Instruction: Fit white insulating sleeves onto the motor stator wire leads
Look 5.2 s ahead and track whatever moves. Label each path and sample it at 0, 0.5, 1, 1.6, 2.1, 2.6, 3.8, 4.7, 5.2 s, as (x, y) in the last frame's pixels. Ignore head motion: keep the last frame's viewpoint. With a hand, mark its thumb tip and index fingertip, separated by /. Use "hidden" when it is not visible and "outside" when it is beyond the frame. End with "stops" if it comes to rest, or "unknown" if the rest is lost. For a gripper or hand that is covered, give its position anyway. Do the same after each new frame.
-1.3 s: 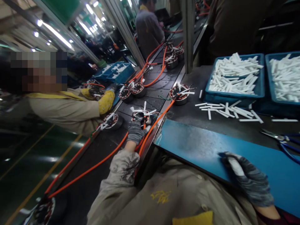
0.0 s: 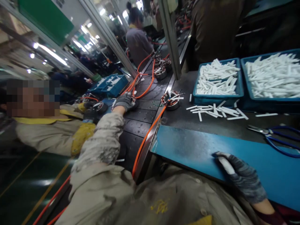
copper-wound motor stator with wire leads: (129, 100) (137, 109) (149, 121) (194, 140) (190, 139) (189, 139) (191, 140) (183, 137) (182, 138)
right hand: (221, 159)/(216, 154) (218, 158)/(213, 153) (219, 156)/(213, 153) (207, 156)/(208, 138) (203, 144)/(192, 133) (188, 136)/(187, 133) (206, 147)/(207, 140) (198, 122)/(198, 120) (211, 143)/(208, 139)

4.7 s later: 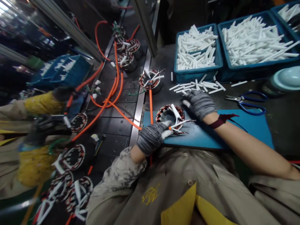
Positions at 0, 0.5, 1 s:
white insulating sleeve: hidden (197, 117) (182, 120)
right hand: (182, 101)/(182, 99) (197, 119)/(194, 116) (186, 115)/(187, 121)

